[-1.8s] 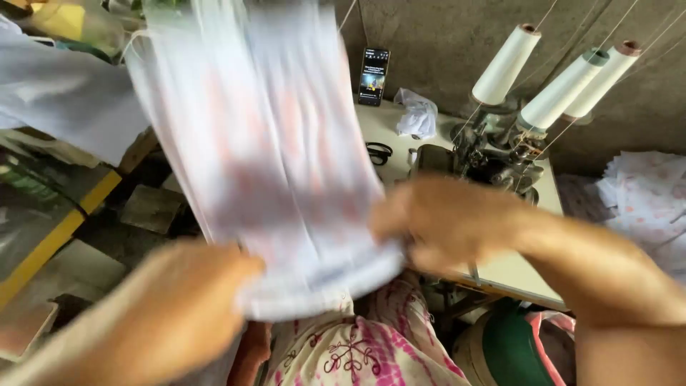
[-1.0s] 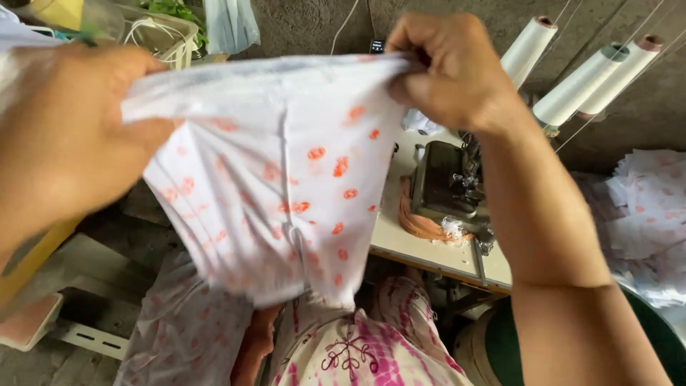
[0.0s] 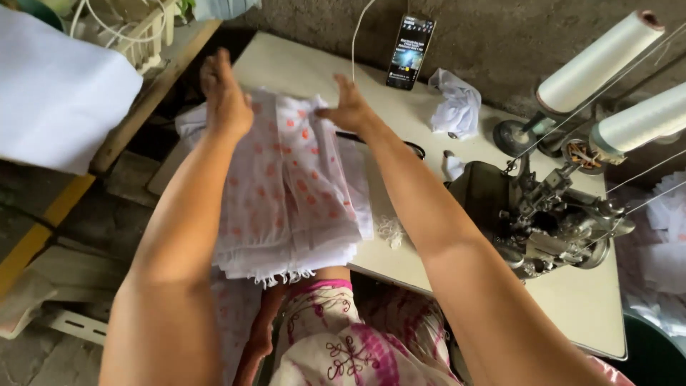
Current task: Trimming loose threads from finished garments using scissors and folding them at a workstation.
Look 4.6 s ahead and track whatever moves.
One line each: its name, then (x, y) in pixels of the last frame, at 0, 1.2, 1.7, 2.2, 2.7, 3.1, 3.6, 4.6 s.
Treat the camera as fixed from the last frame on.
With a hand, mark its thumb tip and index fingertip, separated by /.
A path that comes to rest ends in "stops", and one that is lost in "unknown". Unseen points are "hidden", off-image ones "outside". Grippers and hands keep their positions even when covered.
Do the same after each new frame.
stack of white shorts with orange print: (287, 182) (277, 187) (274, 191) (272, 185) (276, 183) (273, 176) (274, 178) (280, 180)
small black thread snips: hidden (392, 176) (391, 188) (288, 247) (296, 245) (264, 267) (244, 265) (361, 325)
left hand: (246, 100)/(228, 64) (286, 261)/(276, 240) (258, 267)/(256, 257) (234, 259)/(234, 251) (252, 257)/(257, 255) (217, 269)/(229, 269) (220, 272)/(233, 275) (384, 248)/(390, 232)
right hand: (321, 113)/(336, 87) (398, 185)/(401, 181) (384, 194)/(387, 191) (289, 245)/(289, 229) (283, 251)/(287, 232) (260, 267)/(263, 254) (252, 267)/(253, 259) (351, 330)/(348, 319)

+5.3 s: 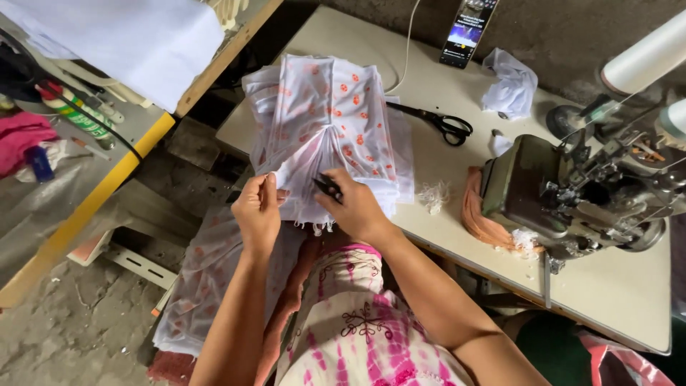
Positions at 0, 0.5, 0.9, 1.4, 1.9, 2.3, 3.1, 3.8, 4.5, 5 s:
small black thread snips: (328, 188) (284, 187) (300, 172) (296, 170) (307, 170) (304, 179) (318, 205) (307, 202) (320, 209) (310, 212)
left hand: (276, 180)/(280, 182) (255, 190)/(262, 194) (268, 201)/(268, 207) (310, 207)/(306, 208) (300, 219)/(292, 219) (302, 227)/(296, 228) (300, 224)/(299, 222) (300, 224)/(296, 220) (303, 220)/(302, 219) (302, 224)/(303, 222)
right hand: (315, 201)/(322, 181) (280, 194)/(285, 183) (290, 182)/(293, 175) (288, 180)/(286, 169) (300, 185)/(295, 171) (296, 195)/(302, 189) (307, 212)/(309, 197) (308, 210)/(305, 200) (319, 215)/(319, 204) (310, 216)/(315, 212)

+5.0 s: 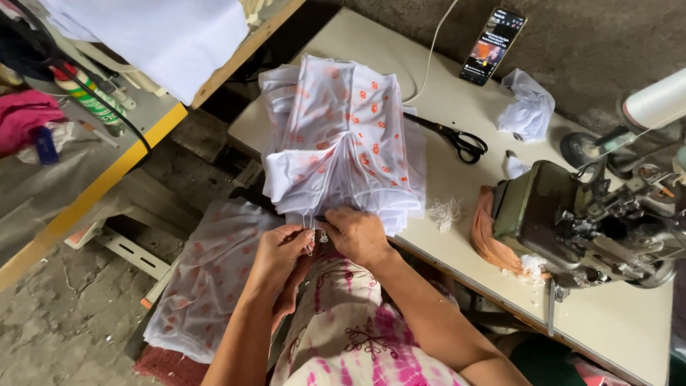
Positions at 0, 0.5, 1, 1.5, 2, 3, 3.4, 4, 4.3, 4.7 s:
small black thread snips: (320, 220) (321, 221) (317, 218) (307, 228) (373, 296) (351, 234) (361, 233) (390, 202) (408, 199) (418, 182)
left hand: (311, 232)/(312, 230) (309, 232)/(309, 229) (307, 231)/(307, 229) (299, 244)/(300, 244) (448, 216)/(441, 224) (297, 205)/(286, 184) (277, 178)/(269, 171) (288, 214)/(297, 210) (313, 220)/(322, 202) (353, 210)/(357, 204)
right hand: (320, 225)/(325, 220) (321, 227)/(330, 224) (317, 224)/(325, 222) (316, 235)/(319, 229) (374, 306)/(383, 299) (349, 246)/(347, 206) (355, 244)/(351, 206) (382, 216)/(379, 189) (397, 206)/(398, 188) (405, 184)/(403, 177)

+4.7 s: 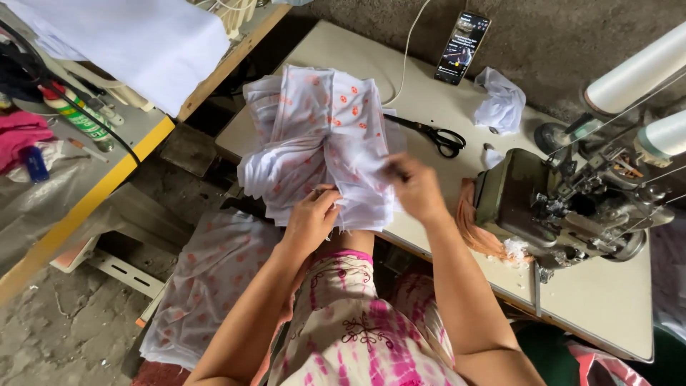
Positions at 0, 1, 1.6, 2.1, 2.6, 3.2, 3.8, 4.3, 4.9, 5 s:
small black thread snips: (394, 172) (396, 189) (344, 202) (356, 218) (331, 227) (308, 220) (306, 220) stops
left hand: (336, 205)/(339, 199) (313, 225)/(314, 221) (317, 238)/(313, 239) (329, 228)/(312, 231) (296, 218)/(301, 231) (303, 227)/(307, 242) (300, 226)/(301, 240) stops
right hand: (382, 175)/(380, 168) (375, 201)/(371, 179) (329, 200)/(327, 196) (340, 221)/(344, 218) (321, 232)/(326, 219) (306, 228)/(309, 220) stops

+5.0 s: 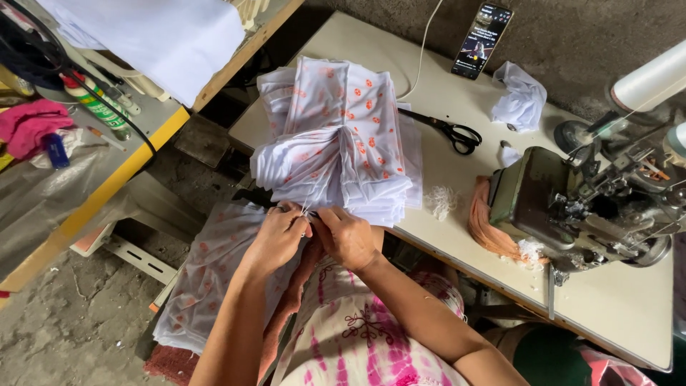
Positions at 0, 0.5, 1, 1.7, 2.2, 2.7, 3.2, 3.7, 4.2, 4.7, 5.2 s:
small black thread snips: (313, 214) (315, 215) (317, 209) (338, 219) (353, 227) (342, 218) (349, 243) (356, 265) (345, 232) (367, 187) (361, 192)
left hand: (308, 223)/(310, 238) (304, 231)/(301, 236) (309, 234)/(303, 240) (380, 272)/(370, 276) (316, 271)/(308, 286) (326, 274)/(312, 284) (445, 217)/(440, 195) (312, 215)/(314, 191) (272, 164)/(260, 154) (303, 188)/(299, 191) (346, 204)/(339, 204)
right hand: (315, 222)/(320, 219) (314, 221)/(321, 220) (314, 215)/(320, 210) (369, 291)/(379, 284) (349, 231)/(352, 220) (340, 220)/(343, 214) (354, 258)/(361, 250) (348, 273)/(348, 256) (332, 234)/(331, 212) (356, 199)/(353, 181) (353, 202)/(351, 185)

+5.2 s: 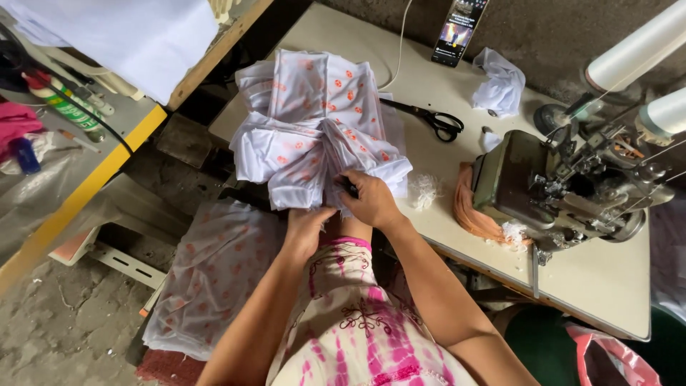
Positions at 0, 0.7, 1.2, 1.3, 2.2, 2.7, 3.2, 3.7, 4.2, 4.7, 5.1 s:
small black thread snips: (347, 186) (300, 183) (289, 180) (288, 180) (292, 181) (290, 180) (290, 183) (290, 178) (288, 176) (287, 175) (288, 181)
left hand: (333, 198)/(326, 198) (275, 171)/(272, 187) (275, 183)/(271, 194) (276, 182)/(271, 194) (272, 181)/(268, 197) (269, 183)/(265, 197) (276, 184)/(273, 198) (276, 172)/(272, 177) (270, 172)/(262, 175) (270, 171)/(270, 189) (266, 174)/(268, 191)
right hand: (339, 195)/(337, 178) (295, 190)/(301, 176) (286, 184)/(291, 177) (287, 184)/(291, 176) (288, 185)/(295, 179) (286, 185)/(293, 180) (287, 188)/(294, 185) (284, 182)/(290, 176) (282, 180)/(289, 177) (282, 178)/(288, 177) (283, 184)/(288, 182)

